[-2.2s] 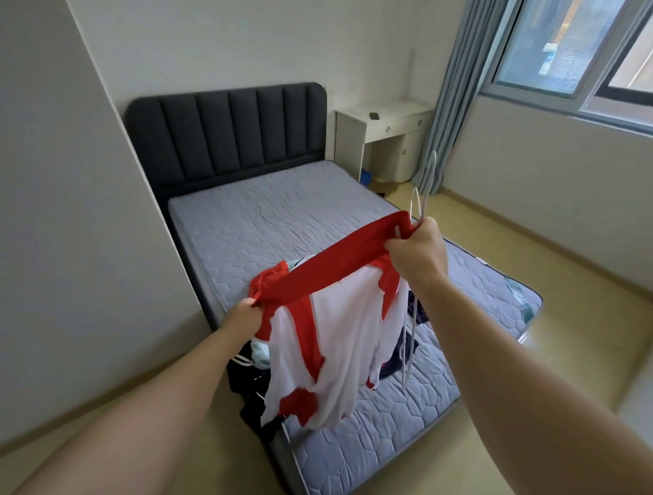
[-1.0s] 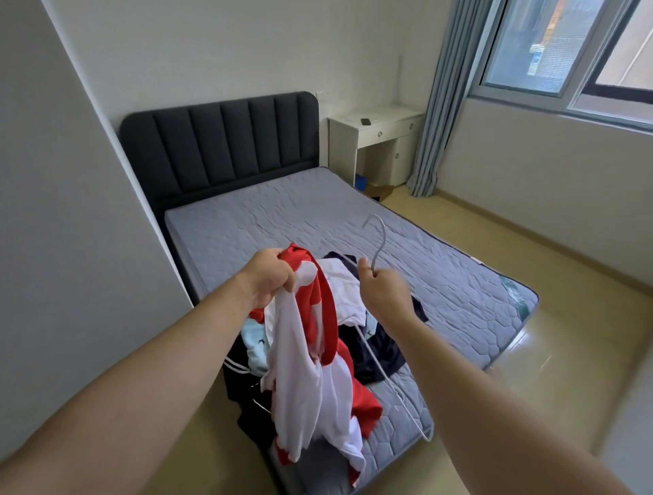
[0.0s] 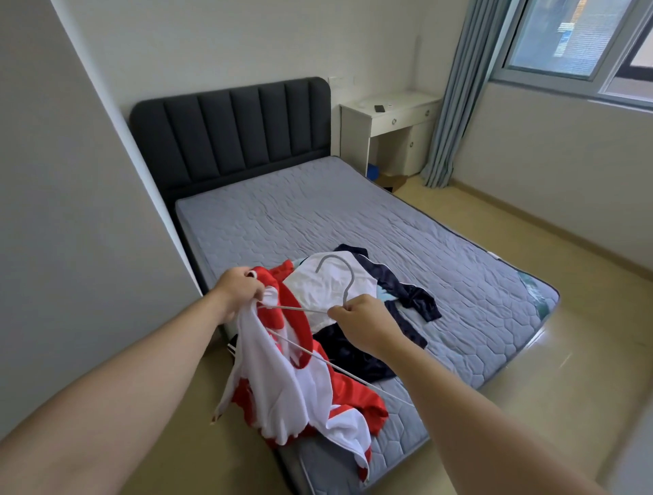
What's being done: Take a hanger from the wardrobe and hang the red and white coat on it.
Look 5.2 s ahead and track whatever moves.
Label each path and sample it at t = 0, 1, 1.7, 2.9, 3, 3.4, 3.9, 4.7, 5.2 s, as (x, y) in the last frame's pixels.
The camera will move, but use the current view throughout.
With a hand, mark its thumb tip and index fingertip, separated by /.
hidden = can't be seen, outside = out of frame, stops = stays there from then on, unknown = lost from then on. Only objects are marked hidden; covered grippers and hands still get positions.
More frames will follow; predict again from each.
red and white coat: (296, 373) (309, 347) (311, 330) (228, 334) (205, 347) (54, 465) outside outside outside
white wire hanger: (332, 332) (319, 301) (325, 278) (187, 282) (163, 294) outside outside outside hidden
left hand: (258, 299)/(257, 290) (314, 283)/(317, 277) (335, 239)/(320, 253) (172, 245)/(156, 269) (141, 260)/(124, 289) outside outside outside unknown
right hand: (335, 311)/(355, 332) (331, 274)/(325, 278) (342, 305)/(347, 309) (308, 260)/(301, 264) (276, 259)/(276, 266) (38, 358)/(49, 370) outside outside unknown

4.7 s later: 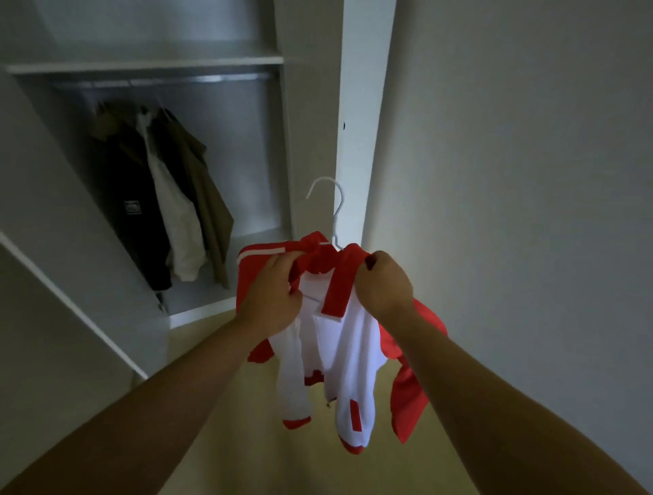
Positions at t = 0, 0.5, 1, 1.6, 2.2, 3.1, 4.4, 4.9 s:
red and white coat: (337, 332) (288, 271) (244, 220) (255, 171) (246, 160) (226, 133) stops
white wire hanger: (332, 260) (282, 211) (249, 177) (259, 142) (248, 129) (226, 95) (223, 100) (223, 100)
left hand: (304, 282)/(308, 260) (252, 203)/(250, 193) (237, 171)/(239, 174) (251, 139)/(254, 144) (243, 128)/(245, 127) (210, 98)/(214, 102) (208, 132)/(211, 131) (219, 159)/(222, 154)
right hand: (367, 262)/(364, 272) (306, 209)/(305, 220) (267, 180)/(264, 187) (258, 143)/(260, 139) (255, 139)/(256, 131) (233, 99)/(236, 96) (238, 130)/(234, 126) (240, 155)/(239, 157)

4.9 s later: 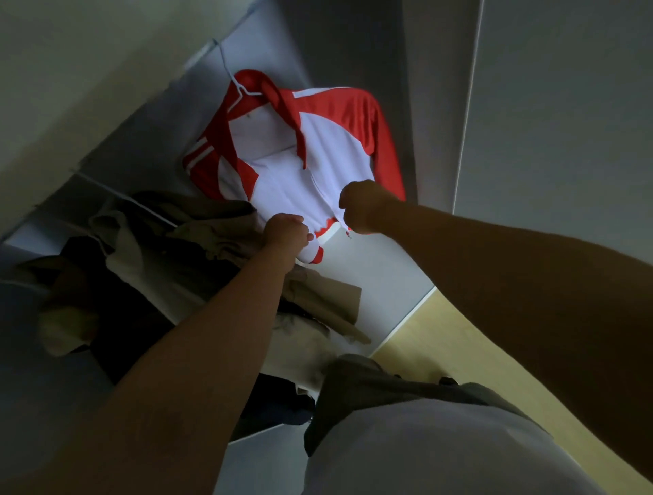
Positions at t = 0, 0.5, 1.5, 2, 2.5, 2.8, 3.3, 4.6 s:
red and white coat: (301, 168) (306, 175) (342, 210) (347, 213) (349, 223) (347, 225) (336, 221) (340, 219)
left hand: (308, 230)/(299, 210) (324, 263)/(326, 261) (335, 272)/(335, 269) (343, 269)/(342, 265) (346, 270)/(345, 267) (356, 276)/(349, 273) (337, 254)/(337, 260) (339, 261)/(335, 261)
right hand: (358, 210)/(350, 209) (374, 248)/(372, 246) (361, 267)/(364, 271) (363, 265)/(365, 267) (351, 279)/(350, 275) (352, 281)/(350, 278) (349, 276)/(352, 274) (339, 272)/(340, 271)

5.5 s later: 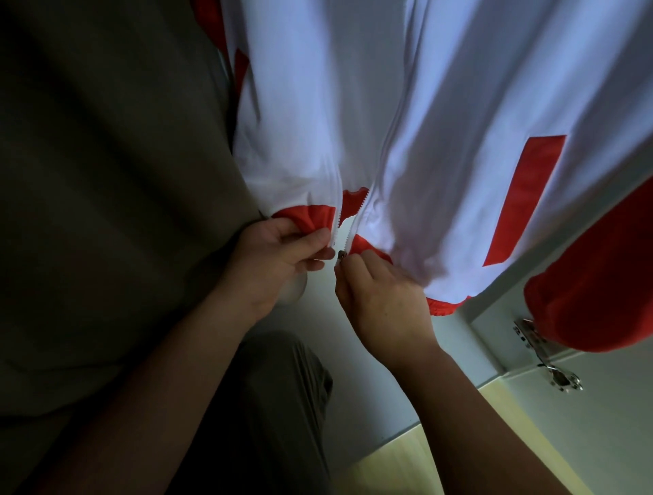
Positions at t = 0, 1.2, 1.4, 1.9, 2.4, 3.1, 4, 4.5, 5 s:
red and white coat: (398, 133) (400, 133) (401, 133) (401, 135) (400, 132) (410, 126) (431, 59) outside outside
left hand: (328, 232)/(327, 228) (336, 239)/(333, 242) (338, 244)/(331, 250) (326, 255)/(327, 244) (331, 266)/(334, 247) (358, 249)/(337, 242) (360, 196)/(351, 200) (369, 155)/(353, 175) (378, 70)/(361, 111)
right hand: (346, 271)/(348, 275) (347, 271)/(344, 271) (347, 271)/(343, 271) (349, 270)/(345, 272) (348, 270)/(348, 270) (362, 232)/(366, 244) (382, 190)/(377, 189) (404, 145)/(396, 144) (430, 38)/(411, 40)

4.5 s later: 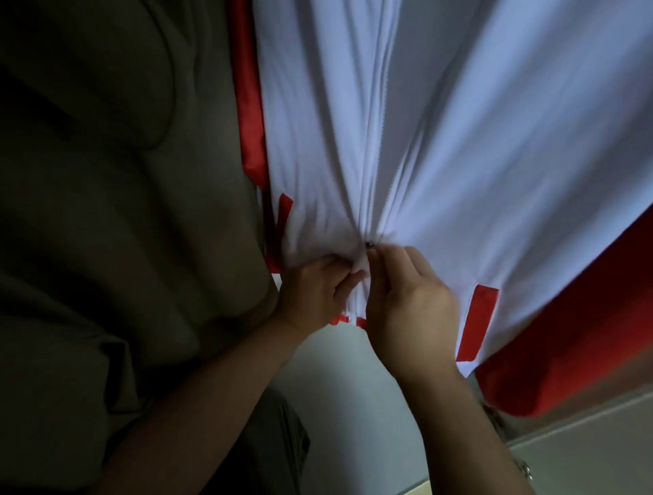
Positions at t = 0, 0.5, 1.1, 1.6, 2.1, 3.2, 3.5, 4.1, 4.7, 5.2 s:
red and white coat: (418, 173) (432, 138) (472, 70) (474, 28) outside outside outside outside outside outside
left hand: (356, 263)/(345, 270) (366, 219)/(354, 232) (372, 182)/(362, 200) (390, 132)/(370, 160) (388, 85)/(377, 112) outside/(416, 23) outside outside outside outside
right hand: (379, 268)/(374, 266) (394, 221)/(384, 219) (414, 177)/(401, 186) (424, 116)/(413, 132) (419, 62)/(413, 64) outside outside outside outside outside

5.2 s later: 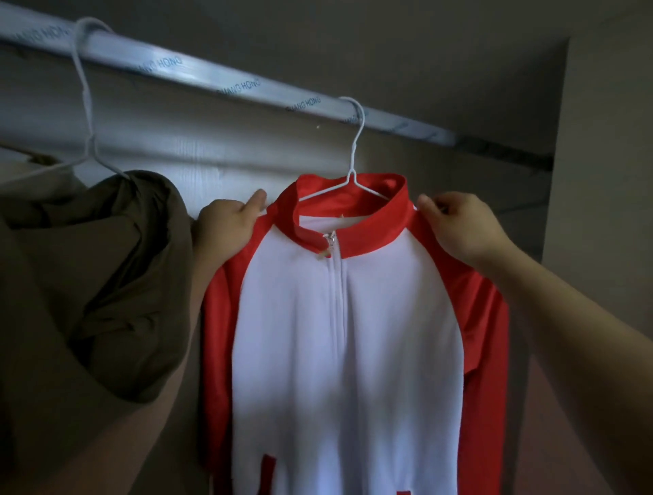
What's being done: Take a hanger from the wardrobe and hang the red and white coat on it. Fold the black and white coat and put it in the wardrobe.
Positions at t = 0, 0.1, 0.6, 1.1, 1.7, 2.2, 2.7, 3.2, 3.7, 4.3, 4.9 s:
red and white coat: (347, 342) (351, 349) (361, 347) (376, 342) (421, 323) (462, 279) (369, 243) (376, 147) (367, 120) hidden hidden
white wire hanger: (350, 186) (353, 187) (353, 186) (356, 185) (373, 139) (387, 107) hidden hidden hidden hidden hidden
left hand: (258, 190)/(241, 233) (249, 190)/(236, 232) (211, 205)/(219, 248) (263, 219)/(263, 216) (357, 155)/(352, 178) (359, 167)/(350, 177) unknown
right hand: (419, 195)/(431, 226) (432, 201)/(447, 231) (487, 222)/(489, 244) (455, 215)/(472, 231) (430, 226)/(433, 243) (445, 260)/(456, 279) (321, 284)/(313, 305) (335, 212)/(384, 250) outside unknown

